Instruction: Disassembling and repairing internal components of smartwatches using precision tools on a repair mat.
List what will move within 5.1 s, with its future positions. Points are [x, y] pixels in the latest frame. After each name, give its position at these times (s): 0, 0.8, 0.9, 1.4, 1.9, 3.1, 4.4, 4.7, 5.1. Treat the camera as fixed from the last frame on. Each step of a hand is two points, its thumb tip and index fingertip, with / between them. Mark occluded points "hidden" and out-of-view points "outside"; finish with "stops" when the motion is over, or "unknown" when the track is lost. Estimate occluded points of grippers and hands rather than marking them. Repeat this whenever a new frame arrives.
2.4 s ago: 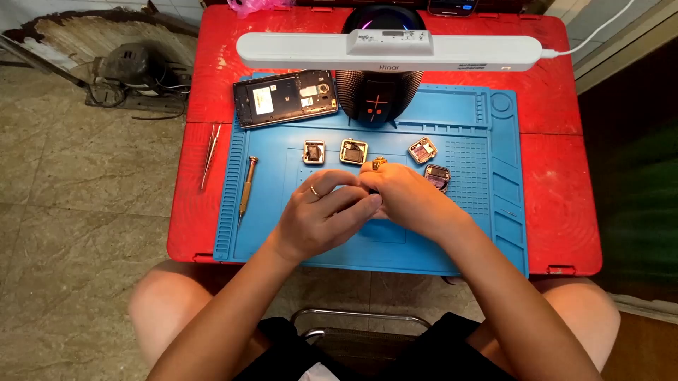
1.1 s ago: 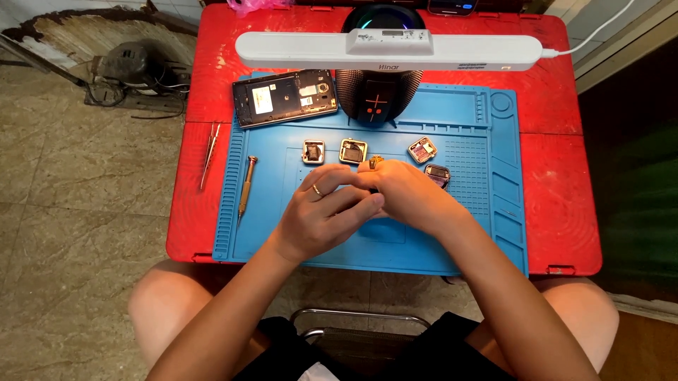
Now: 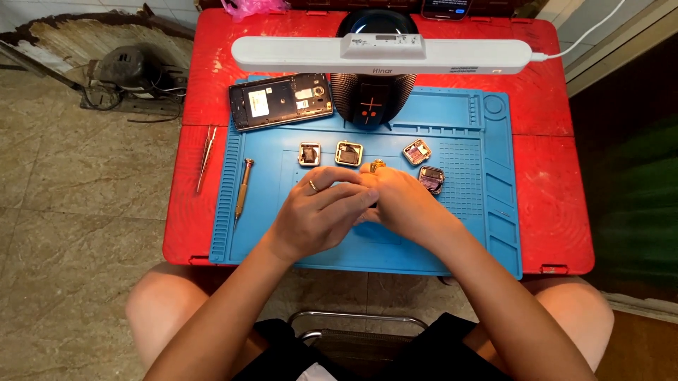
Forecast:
black smartwatch body: hidden [369, 201] [364, 203] [362, 204] [352, 206] [356, 205] stops
brass precision screwdriver with dark cap: hidden hidden hidden [344, 195] [307, 184] [275, 153] [337, 168] [338, 170] [345, 170]
left hand: [367, 199]/[376, 200] [362, 193]/[368, 194] [358, 188]/[366, 191] [355, 191]/[358, 183] [310, 172]/[304, 152] [295, 163]/[284, 152] [344, 179]/[334, 143] [348, 181]/[338, 146] [348, 182]/[353, 147]
right hand: [356, 212]/[361, 201] [352, 226]/[364, 196] [354, 223]/[364, 199] [355, 224]/[365, 203] [358, 222]/[354, 195] [364, 221]/[356, 196] [365, 226]/[355, 193] [369, 221]/[360, 204] [368, 220]/[363, 205]

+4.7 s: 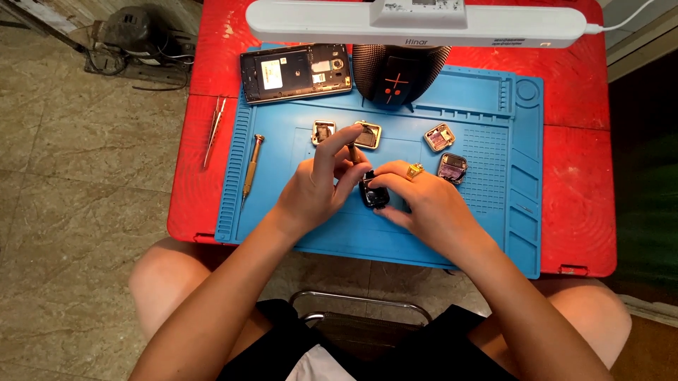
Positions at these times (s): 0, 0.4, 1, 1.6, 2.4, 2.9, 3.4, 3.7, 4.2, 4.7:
brass precision screwdriver with dark cap: [355, 153] [363, 154] [365, 161] [367, 162] [366, 162] [361, 159] [366, 160] [366, 160] [363, 161] [372, 159]
left hand: [364, 166]/[357, 127] [364, 167]/[373, 130] [366, 171]/[375, 141] [369, 171]/[380, 147] [368, 166]/[382, 146] [364, 164]/[371, 142] [368, 160]/[382, 136] [366, 162]/[380, 138] [367, 164]/[374, 145] [374, 160]/[389, 138]
right hand: [382, 209]/[374, 191] [382, 208]/[378, 192] [382, 208]/[376, 193] [369, 210]/[374, 189] [372, 179]/[383, 193] [374, 182]/[377, 204] [368, 186]/[370, 212] stops

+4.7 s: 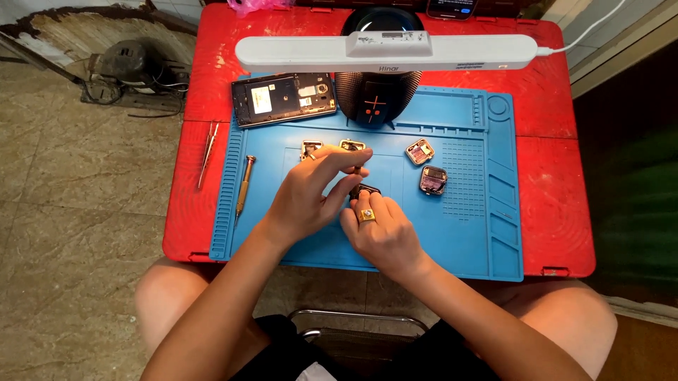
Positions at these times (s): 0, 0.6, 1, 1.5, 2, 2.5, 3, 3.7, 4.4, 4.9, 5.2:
brass precision screwdriver with dark cap: [357, 173] [356, 173] [349, 174] [349, 175] [349, 176] [343, 172] [308, 161] [317, 171] [314, 166] [293, 152] [339, 172]
left hand: [359, 173]/[371, 153] [358, 177]/[368, 154] [356, 180]/[356, 157] [356, 182]/[359, 157] [355, 182]/[361, 160] [346, 182]/[351, 146] [319, 171]/[300, 121] [328, 175]/[320, 156] [322, 178]/[319, 167] [308, 158]/[295, 141] [354, 184]/[342, 144]
right hand: [356, 198]/[362, 220] [357, 199]/[363, 223] [356, 199]/[362, 219] [359, 199]/[362, 219] [357, 198]/[362, 220] [361, 199]/[364, 218] [365, 204]/[367, 197] [376, 203]/[375, 187] [376, 203]/[375, 187] [375, 203]/[369, 184] [371, 208]/[369, 189]

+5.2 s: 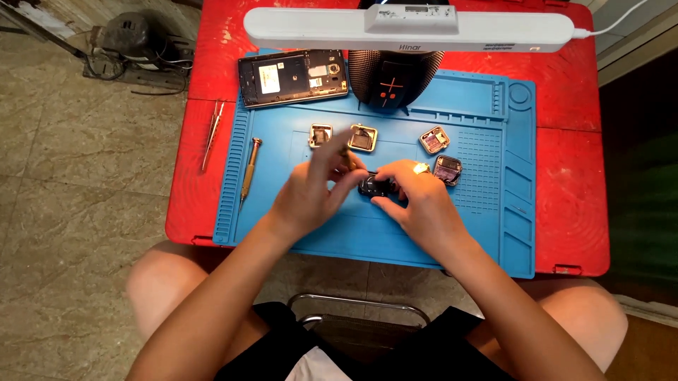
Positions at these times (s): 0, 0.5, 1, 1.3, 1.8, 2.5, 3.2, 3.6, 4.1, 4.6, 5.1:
brass precision screwdriver with dark cap: [347, 160] [362, 171] [366, 174] [367, 174] [369, 176] [361, 169] [364, 173] hidden hidden hidden [368, 172]
left hand: [362, 173]/[352, 130] [369, 181]/[371, 148] [368, 182]/[375, 152] [370, 183]/[375, 155] [369, 179]/[380, 152] [368, 175]/[369, 150] [368, 179]/[373, 154] [373, 183]/[389, 166] [376, 176]/[396, 162] [372, 176]/[386, 162] [372, 176]/[383, 157]
right hand: [379, 198]/[377, 179] [375, 198]/[377, 193] [375, 198]/[378, 193] [376, 198]/[379, 194] [376, 197]/[380, 193] [376, 199]/[378, 194] [376, 199]/[378, 193] [374, 197]/[382, 193] [375, 189]/[385, 200] [379, 185]/[385, 206] [377, 186]/[377, 216]

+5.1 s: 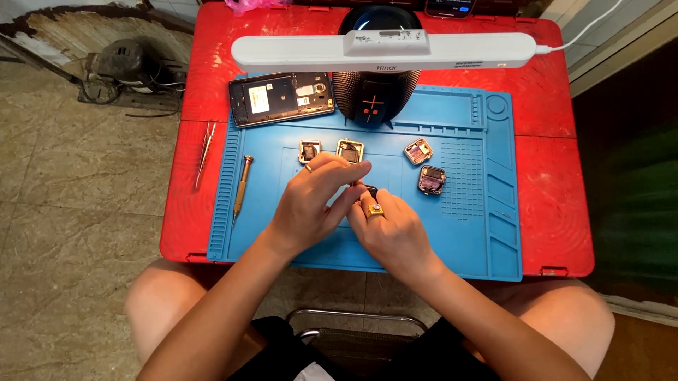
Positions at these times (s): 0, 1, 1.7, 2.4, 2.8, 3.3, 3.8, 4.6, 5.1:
left hand: [360, 185]/[368, 167] [362, 189]/[368, 176] [361, 186]/[375, 160] [361, 188]/[372, 163] [360, 188]/[369, 158] [358, 190]/[365, 160] [360, 189]/[368, 157] [363, 189]/[371, 157] [355, 188]/[357, 151]

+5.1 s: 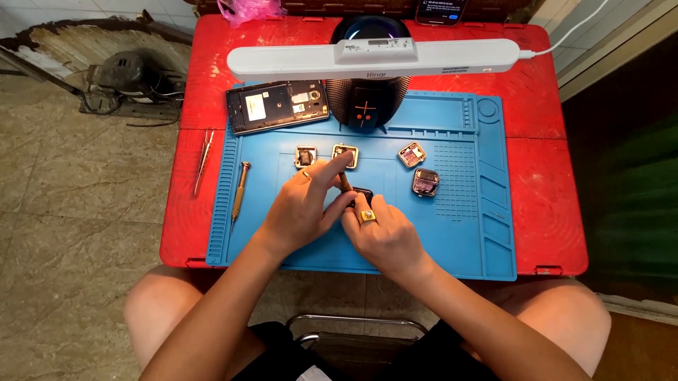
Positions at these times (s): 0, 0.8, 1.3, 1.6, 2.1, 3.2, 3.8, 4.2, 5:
black smartwatch body: [360, 197] [358, 198] [359, 198] [358, 198] [353, 197] [375, 206] [360, 200] stops
brass precision screwdriver with dark cap: [344, 178] [284, 167] [296, 171] [294, 170] [292, 162] [365, 190] [349, 185] [355, 186] [357, 188]
left hand: [350, 191]/[351, 154] [296, 180]/[292, 154] [304, 184]/[300, 176] [304, 184]/[301, 173] [306, 173]/[296, 147] [359, 194]/[375, 174] [354, 187]/[365, 166] [357, 189]/[369, 168] [357, 189]/[375, 168]
right hand: [354, 204]/[362, 224] [364, 207]/[365, 202] [364, 207]/[363, 201] [363, 207]/[362, 200] [361, 205]/[359, 193] [359, 207]/[364, 201] [365, 198]/[370, 221] stops

